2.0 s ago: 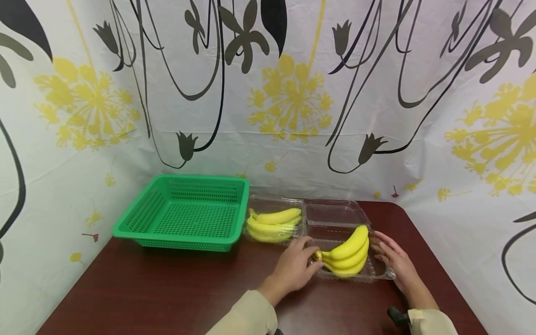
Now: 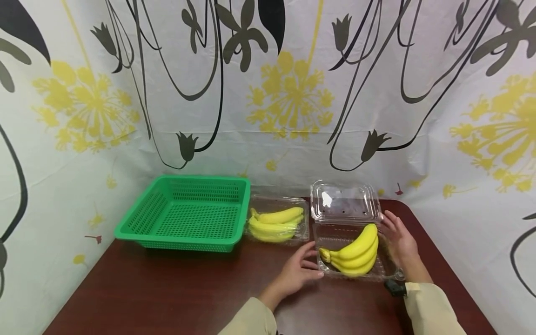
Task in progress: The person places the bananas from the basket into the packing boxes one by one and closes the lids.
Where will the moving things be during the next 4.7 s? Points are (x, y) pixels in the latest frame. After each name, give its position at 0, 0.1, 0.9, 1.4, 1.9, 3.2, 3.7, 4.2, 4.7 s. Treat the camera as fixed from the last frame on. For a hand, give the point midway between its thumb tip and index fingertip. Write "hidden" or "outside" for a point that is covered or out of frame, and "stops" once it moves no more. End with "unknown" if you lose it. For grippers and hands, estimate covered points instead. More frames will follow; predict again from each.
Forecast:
bunch of yellow bananas: (355, 254) (355, 254) (355, 254) (355, 254) (355, 254) (350, 247) (350, 245) stops
right hand: (395, 215) (397, 215) (402, 216) (395, 222) (389, 233) (393, 236) (398, 236) (397, 240) (395, 241)

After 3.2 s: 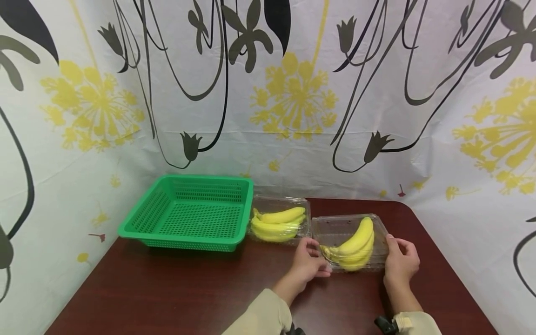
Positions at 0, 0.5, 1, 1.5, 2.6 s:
bunch of yellow bananas: (353, 248) (353, 246) (352, 242) (352, 242) (351, 235)
clear plastic clamshell box: (351, 243) (351, 240) (351, 238) (352, 238) (352, 230)

